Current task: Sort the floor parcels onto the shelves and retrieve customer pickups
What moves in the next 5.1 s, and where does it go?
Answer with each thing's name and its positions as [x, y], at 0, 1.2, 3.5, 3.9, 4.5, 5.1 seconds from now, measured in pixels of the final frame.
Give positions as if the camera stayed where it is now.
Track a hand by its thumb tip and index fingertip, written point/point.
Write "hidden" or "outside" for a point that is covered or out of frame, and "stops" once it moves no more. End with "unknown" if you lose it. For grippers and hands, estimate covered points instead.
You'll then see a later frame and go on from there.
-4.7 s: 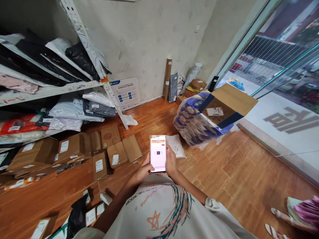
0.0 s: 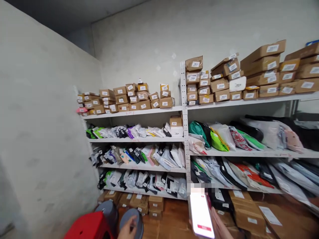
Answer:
smartphone: [200, 212] [174, 116] stops
small cardboard box with yellow tape: [143, 87] [143, 87] [168, 126] [164, 122] [164, 121] [162, 123]
left hand: [133, 226]/[139, 217] [141, 87]/[140, 85] [154, 128]/[151, 128] [155, 126]/[154, 126] [155, 128]/[155, 127] [153, 127]/[150, 126]
right hand: [201, 195]/[189, 193] [167, 117]/[170, 116] [170, 127]/[171, 125] [167, 123]/[167, 123] [167, 120]/[166, 120] [166, 121]/[165, 121]

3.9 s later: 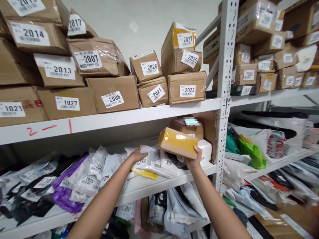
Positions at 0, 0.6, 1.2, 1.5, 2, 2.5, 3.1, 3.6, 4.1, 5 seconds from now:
smartphone: [191, 121] [191, 121] [191, 121] [191, 121] [191, 121] [191, 121] [190, 122] [188, 122] [199, 228] outside
small cardboard box with yellow tape: [178, 143] [174, 138] [168, 143] [164, 143] [165, 141] [150, 158] [150, 186] [147, 202] [160, 237] [160, 238]
white plastic mailer labeled 2020: [142, 159] [142, 159] [137, 158] [137, 159] [131, 163] [126, 160] stops
left hand: [148, 152]/[142, 149] [150, 157]/[148, 155] [143, 156]/[133, 153] [140, 158]/[133, 154] [143, 154]/[142, 150] [138, 167]/[144, 159] [139, 195]/[137, 179] [132, 211]/[133, 189] [149, 231]/[145, 209] [155, 231]/[149, 215]
right hand: [195, 147]/[191, 144] [189, 138]/[182, 135] [182, 139]/[177, 139] [178, 139]/[173, 139] [180, 136]/[172, 137] [164, 191]/[169, 151] [184, 125]/[198, 120] [186, 136]/[191, 130] outside/[188, 213] outside/[193, 215]

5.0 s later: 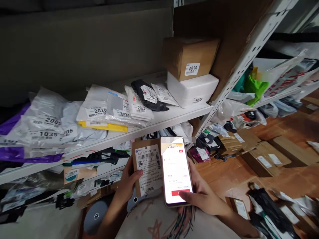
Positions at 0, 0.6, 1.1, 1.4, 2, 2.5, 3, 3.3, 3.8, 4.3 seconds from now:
smartphone: [176, 171] [179, 173] [181, 174] [182, 173] [182, 172] [182, 170] [180, 167] [177, 162] [172, 160] [232, 191]
small cardboard box with yellow tape: [149, 168] [150, 169] [152, 169] [151, 169] [151, 170] [152, 171] [145, 170] [140, 170] [137, 170] [196, 170]
left hand: [142, 169]/[137, 154] [145, 170]/[139, 156] [147, 170]/[142, 156] [148, 169]/[143, 157] [148, 172]/[142, 159] [145, 172]/[140, 160] [138, 173]/[135, 160] [132, 174]/[129, 162] [130, 171]/[128, 161] [196, 166]/[188, 155]
right hand: [180, 196]/[182, 153] [184, 199]/[184, 156] [192, 203]/[186, 156] [199, 186]/[186, 154] [193, 170]/[186, 158] [183, 151]/[177, 162] [190, 151]/[178, 152] [188, 153]/[174, 155] [184, 152]/[168, 152] [267, 190]/[237, 175]

